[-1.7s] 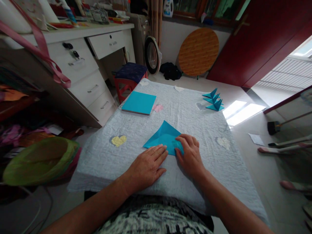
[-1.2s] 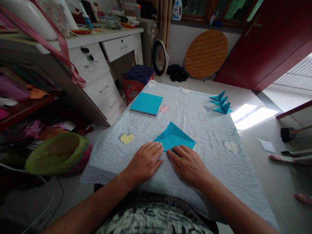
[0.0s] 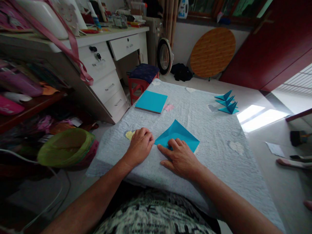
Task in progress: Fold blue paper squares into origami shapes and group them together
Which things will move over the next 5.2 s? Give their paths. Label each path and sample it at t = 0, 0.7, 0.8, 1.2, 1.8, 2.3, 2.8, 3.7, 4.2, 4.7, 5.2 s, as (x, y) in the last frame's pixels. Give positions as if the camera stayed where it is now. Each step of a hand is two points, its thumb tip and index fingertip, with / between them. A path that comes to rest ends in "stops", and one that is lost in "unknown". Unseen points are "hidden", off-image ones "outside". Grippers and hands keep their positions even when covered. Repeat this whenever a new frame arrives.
blue origami paper sheet: (176, 135) (176, 135) (177, 135) (176, 136) (177, 138) (178, 139) (181, 132) (192, 135) (186, 133) (180, 135) (176, 132)
left hand: (153, 140)/(152, 142) (154, 153)/(160, 145) (154, 154)/(159, 145) (154, 156)/(159, 146) (155, 156)/(158, 147) (159, 151)/(163, 140) (164, 134)/(165, 138) (178, 146)/(181, 150) (166, 133)/(169, 138) (165, 131)/(163, 132) (165, 123)/(164, 118)
right hand: (160, 163)/(157, 146) (158, 163)/(157, 144) (158, 164)/(157, 145) (165, 168)/(165, 148) (186, 179)/(186, 157) (199, 149)/(196, 150) (203, 138)/(202, 132) (206, 132)/(203, 137) (205, 136)/(202, 137) (200, 149)/(194, 130) (206, 139)/(192, 144)

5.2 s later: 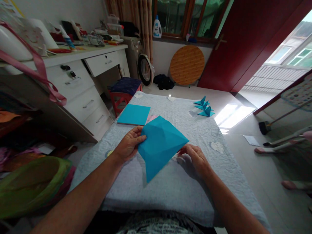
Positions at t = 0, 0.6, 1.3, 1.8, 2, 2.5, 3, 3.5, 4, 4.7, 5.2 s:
blue origami paper sheet: (160, 143) (164, 151) (164, 151) (164, 152) (165, 151) (166, 152) (166, 152) (167, 152) (166, 152) (172, 145) (166, 156)
left hand: (147, 137)/(147, 131) (149, 149)/(159, 145) (152, 165)/(160, 149) (158, 162)/(162, 149) (158, 168)/(163, 148) (158, 167)/(162, 146) (159, 153)/(161, 138) (161, 155)/(162, 140) (161, 155)/(162, 136) (154, 150)/(161, 133) (152, 157)/(160, 156)
right hand: (186, 146)/(177, 153) (170, 157)/(168, 141) (171, 159)/(168, 143) (171, 170)/(166, 149) (174, 157)/(174, 142) (177, 153)/(177, 142) (172, 156)/(177, 137) (176, 150)/(182, 149) (179, 148)/(181, 150) (188, 141)/(188, 136) (179, 168)/(169, 145)

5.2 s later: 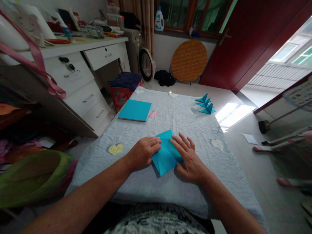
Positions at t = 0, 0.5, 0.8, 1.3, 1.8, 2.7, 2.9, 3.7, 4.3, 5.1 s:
blue origami paper sheet: (166, 152) (164, 150) (164, 147) (165, 147) (168, 145) (168, 145) (168, 145) (171, 145) (170, 144) (164, 144)
left hand: (153, 153)/(160, 152) (156, 146)/(158, 146) (158, 150)/(162, 149) (156, 154)/(165, 150) (158, 147)/(162, 137) (158, 143)/(162, 142) (160, 142)/(162, 140) (166, 153)/(169, 145) (167, 153)/(169, 145) (142, 165)/(147, 149)
right hand: (179, 164)/(170, 141) (179, 152)/(170, 140) (180, 152)/(169, 141) (175, 161)/(165, 149) (182, 148)/(179, 150) (182, 148)/(179, 149) (182, 147)/(179, 148) (182, 147)/(179, 148) (176, 149)/(173, 145) (168, 157)/(164, 148)

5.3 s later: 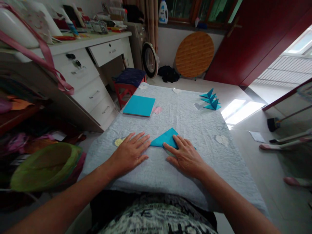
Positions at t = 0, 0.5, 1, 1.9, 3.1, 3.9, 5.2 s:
blue origami paper sheet: (168, 138) (170, 139) (171, 140) (173, 139) (174, 140) (179, 132) (173, 135)
left hand: (148, 155)/(152, 143) (155, 165)/(159, 148) (151, 163)/(154, 148) (153, 157)/(156, 146) (157, 148)/(158, 144) (170, 130)/(165, 119) (169, 136)/(171, 122)
right hand: (167, 157)/(163, 144) (165, 163)/(162, 145) (178, 166)/(175, 148) (190, 159)/(186, 150) (189, 150)/(189, 140) (193, 130)/(196, 122) (175, 141)/(171, 137)

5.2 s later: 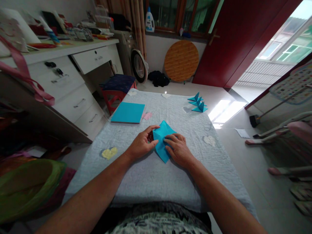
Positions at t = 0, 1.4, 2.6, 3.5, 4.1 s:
left hand: (159, 141)/(160, 128) (152, 136)/(155, 135) (155, 139)/(156, 128) (154, 138)/(156, 133) (152, 137)/(152, 121)
right hand: (165, 146)/(162, 142) (163, 146)/(160, 140) (162, 148)/(159, 143) (158, 141)/(156, 134) (157, 141)/(154, 135)

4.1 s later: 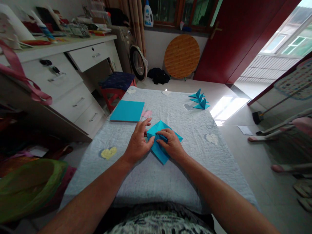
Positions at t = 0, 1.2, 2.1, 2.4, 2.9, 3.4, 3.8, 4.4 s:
blue origami paper sheet: (161, 141) (161, 142) (158, 146) (158, 146) (159, 147) (160, 149) (160, 144) (163, 136)
left hand: (152, 136)/(152, 119) (157, 138)/(158, 132) (153, 135)/(155, 129) (151, 137)/(155, 130) (157, 139)/(158, 135) (157, 140)/(158, 133) (156, 139)/(155, 140) (155, 136)/(156, 136)
right hand: (157, 139)/(154, 134) (157, 139)/(153, 136) (158, 141)/(155, 138) (156, 143)/(154, 140) (154, 141)/(154, 142) (157, 143)/(157, 148) (164, 137)/(163, 138) (169, 136)/(169, 127)

